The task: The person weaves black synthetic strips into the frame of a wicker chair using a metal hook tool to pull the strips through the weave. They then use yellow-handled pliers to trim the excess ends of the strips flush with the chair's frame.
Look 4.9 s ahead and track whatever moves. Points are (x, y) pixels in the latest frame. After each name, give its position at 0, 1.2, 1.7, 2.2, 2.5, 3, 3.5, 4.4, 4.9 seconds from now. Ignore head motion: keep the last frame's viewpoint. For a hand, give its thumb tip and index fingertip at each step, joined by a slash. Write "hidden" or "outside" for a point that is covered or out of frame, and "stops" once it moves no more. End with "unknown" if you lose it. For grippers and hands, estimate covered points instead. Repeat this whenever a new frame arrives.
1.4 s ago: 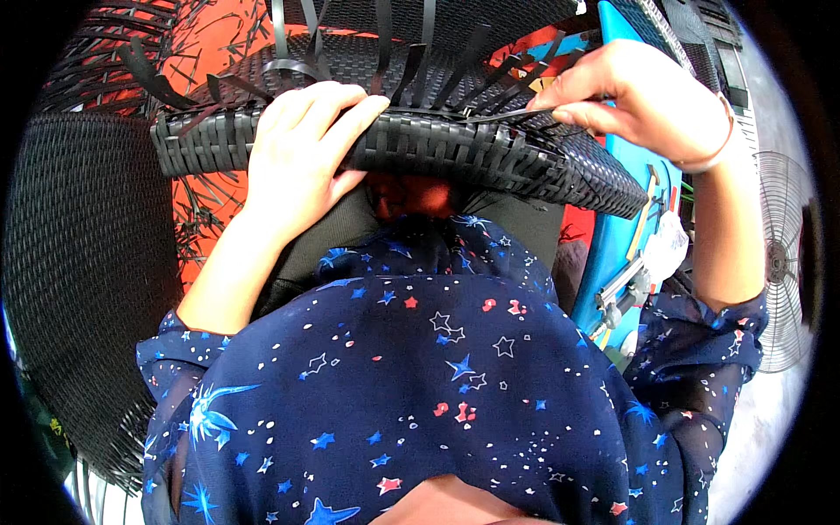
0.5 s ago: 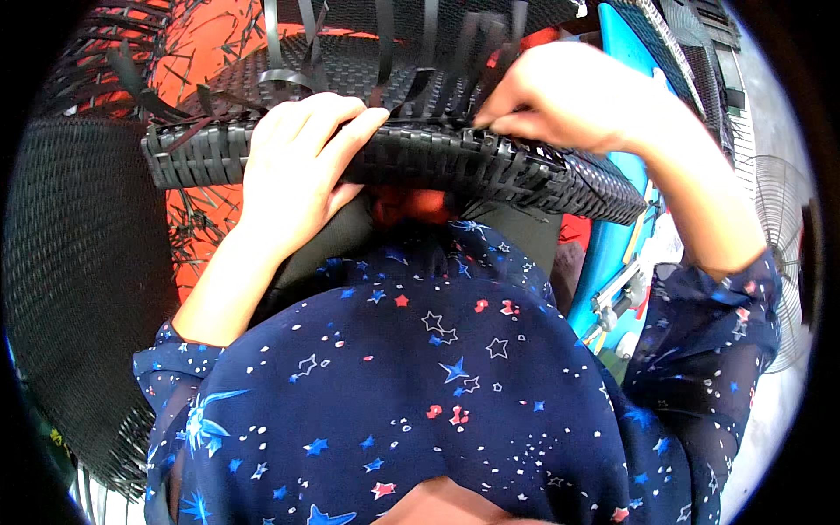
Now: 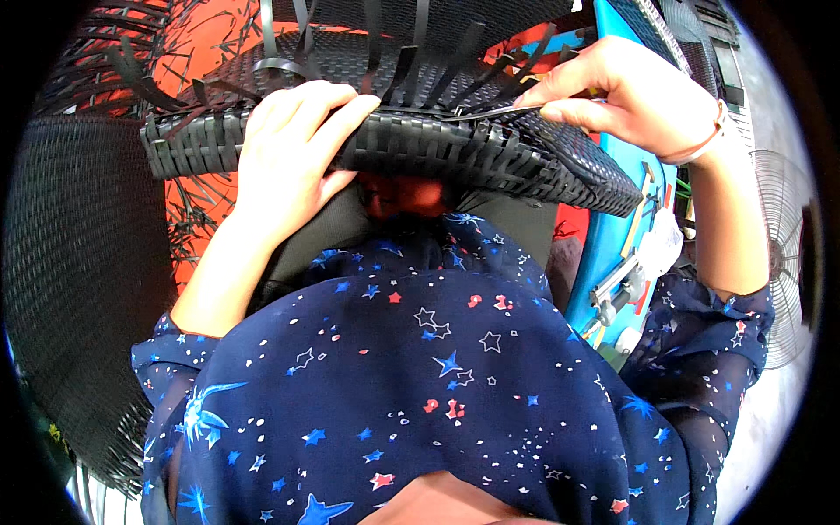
black wicker chair frame: (399, 131) (398, 129) (397, 130) (400, 134) (402, 124) (397, 113) (385, 118) (392, 135) (394, 140)
metal hook tool: (507, 112) (501, 100) (499, 98) (489, 98) (486, 123) (451, 132) (541, 54) (463, 119) (478, 121)
left hand: (339, 166)/(371, 98) (343, 161)/(367, 97) (341, 162)/(367, 98) (343, 163)/(365, 103) (346, 153)/(368, 93) (340, 146)/(364, 85) (333, 151)/(356, 90) (341, 176)/(376, 111) (335, 187)/(375, 109)
right hand: (548, 120)/(529, 101) (542, 107)/(533, 86) (545, 107)/(533, 101) (523, 98)/(519, 85) (518, 139)/(514, 122) (471, 177)/(466, 149) (537, 141)/(537, 103) (516, 149)/(506, 127) (542, 144)/(526, 119)

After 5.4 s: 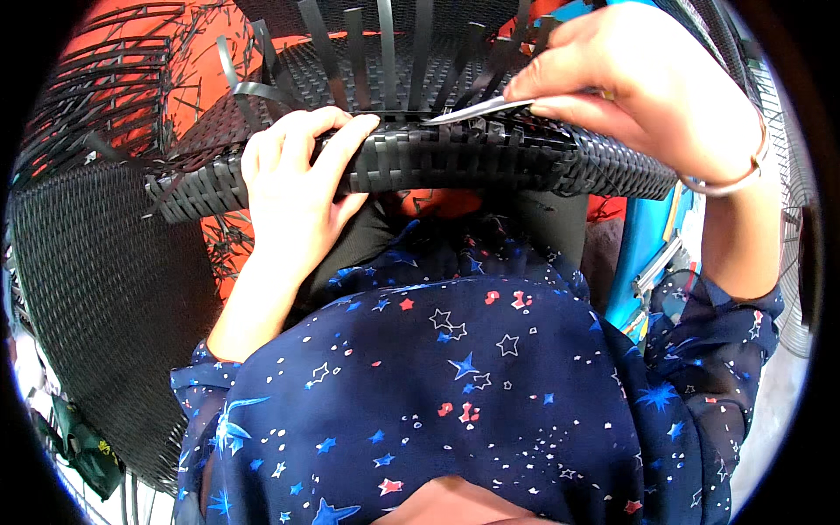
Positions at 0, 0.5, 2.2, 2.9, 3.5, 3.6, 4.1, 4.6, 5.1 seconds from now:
black wicker chair frame: (409, 144) (405, 142) (398, 142) (399, 140) (415, 134) (402, 136) (398, 127) stops
metal hook tool: (483, 109) (473, 103) (471, 110) (467, 115) (474, 109) (459, 107) (446, 114) (465, 114) (453, 103)
left hand: (348, 188)/(366, 122) (351, 183)/(366, 121) (349, 185)/(362, 122) (351, 184)/(364, 120) (352, 176)/(367, 114) (349, 178)/(363, 114) (346, 170)/(355, 108) stops
right hand: (545, 110)/(526, 90) (528, 100)/(513, 84) (523, 109)/(498, 97) (523, 117)/(502, 103) (511, 112)/(490, 99) (505, 106)/(487, 96) (495, 135)/(476, 117) (509, 149)/(494, 121) (511, 104)/(499, 84)

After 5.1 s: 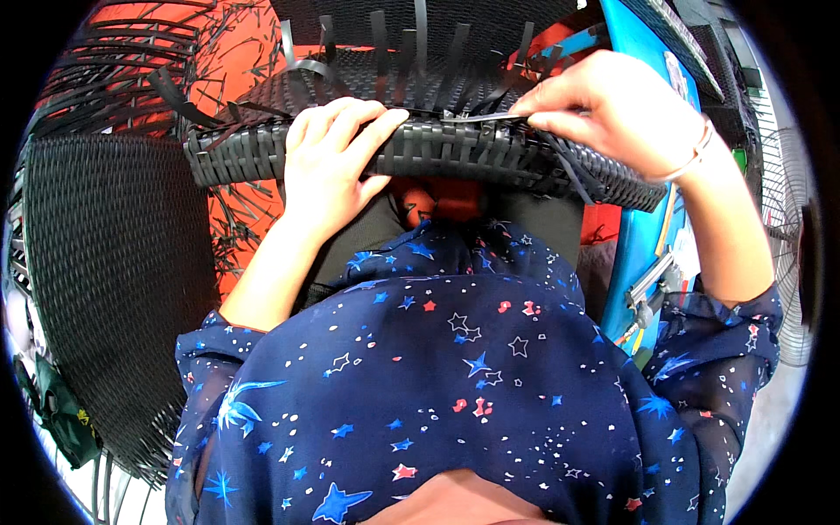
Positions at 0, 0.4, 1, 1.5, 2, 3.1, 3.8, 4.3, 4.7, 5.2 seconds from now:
metal hook tool: (488, 117) (484, 115) (475, 132) (458, 154) (491, 135) (480, 139) (483, 114) (490, 116) (478, 138) (481, 126)
right hand: (540, 122)/(530, 104) (530, 117)/(516, 100) (519, 153)/(503, 135) (507, 190)/(493, 164) (542, 156)/(526, 137) (537, 174)/(523, 151) (535, 117)/(516, 105) (540, 113)/(524, 107) (525, 148)/(506, 136) (531, 137)/(507, 120)

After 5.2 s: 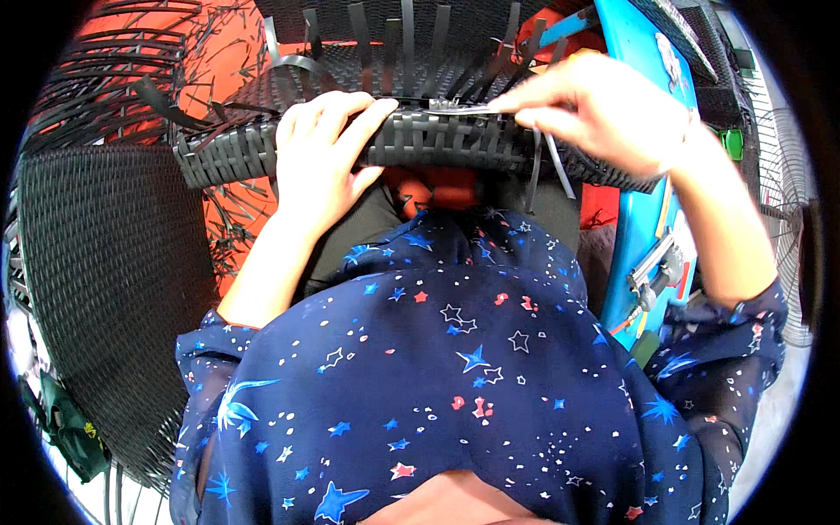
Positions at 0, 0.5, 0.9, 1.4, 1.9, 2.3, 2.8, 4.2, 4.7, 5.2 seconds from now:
black wicker chair frame: (420, 131) (414, 140) (423, 134) (416, 128) (410, 121) (408, 119) (408, 122) (403, 123) (417, 118) (413, 119)
metal hook tool: (470, 110) (434, 118) (472, 124) (436, 129) (434, 100) (428, 106) (419, 106) (403, 144) (460, 149) (680, 155)
right hand: (522, 120)/(497, 103) (517, 110)/(494, 101) (506, 138)/(493, 125) (473, 168)/(463, 143) (502, 118)/(479, 107) (477, 158)/(465, 132) (517, 122)/(492, 107) (478, 181)/(470, 149) (495, 187)/(488, 151) (643, 189)/(661, 163)

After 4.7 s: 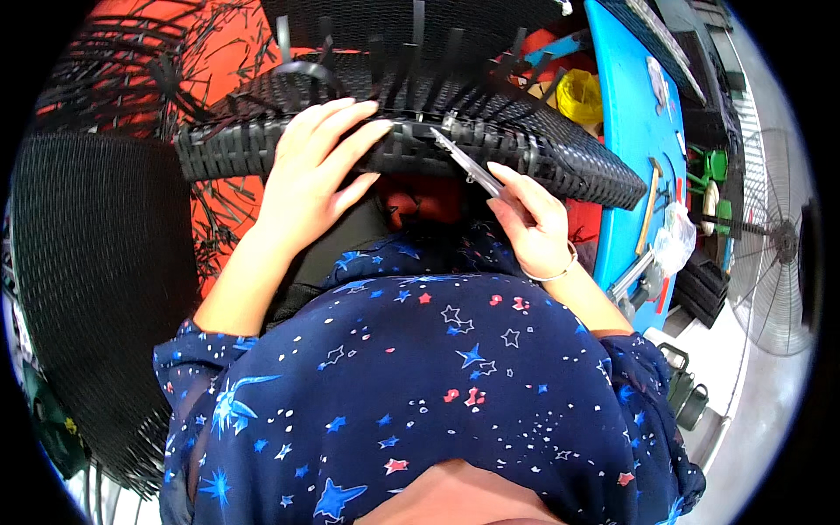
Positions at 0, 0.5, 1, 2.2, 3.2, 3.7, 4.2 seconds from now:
black wicker chair frame: (417, 131) (417, 132) (465, 128) (423, 119) (416, 97) (438, 114) (433, 121)
metal hook tool: (470, 164) (678, 180) (641, 217) (623, 215) stops
yellow-handled pliers: hidden hidden (621, 326) (612, 324) (632, 329) (526, 190) (499, 136)
left hand: (365, 174)/(380, 122) (364, 162)/(362, 116) (325, 123)/(318, 98) (364, 112)/(359, 74) (417, 106)/(411, 69) (420, 107)/(428, 90) (410, 102)/(419, 87)
right hand: (489, 205)/(486, 169) (634, 212)/(654, 187) (605, 217)/(620, 206) (619, 317)/(623, 330) (656, 331)/(644, 322) (521, 236)/(542, 170) (495, 176)/(526, 132)

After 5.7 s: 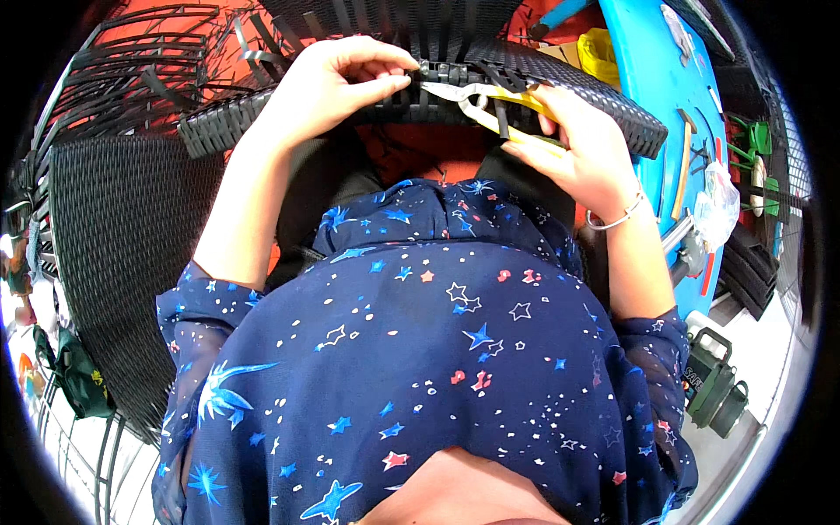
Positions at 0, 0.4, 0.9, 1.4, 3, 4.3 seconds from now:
yellow-handled pliers: (491, 105) (482, 104) (475, 100) (483, 109) (478, 122) (508, 92)
left hand: (397, 84)/(409, 69) (391, 83)/(405, 74) (391, 60)/(410, 66) (364, 31)/(394, 39) (389, 102)/(397, 93) (418, 73)/(416, 70)
right hand: (509, 148)/(528, 91) (497, 146)/(518, 82) (493, 143)/(515, 84) (500, 148)/(518, 87) (498, 159)/(515, 100) (513, 114)/(531, 91)

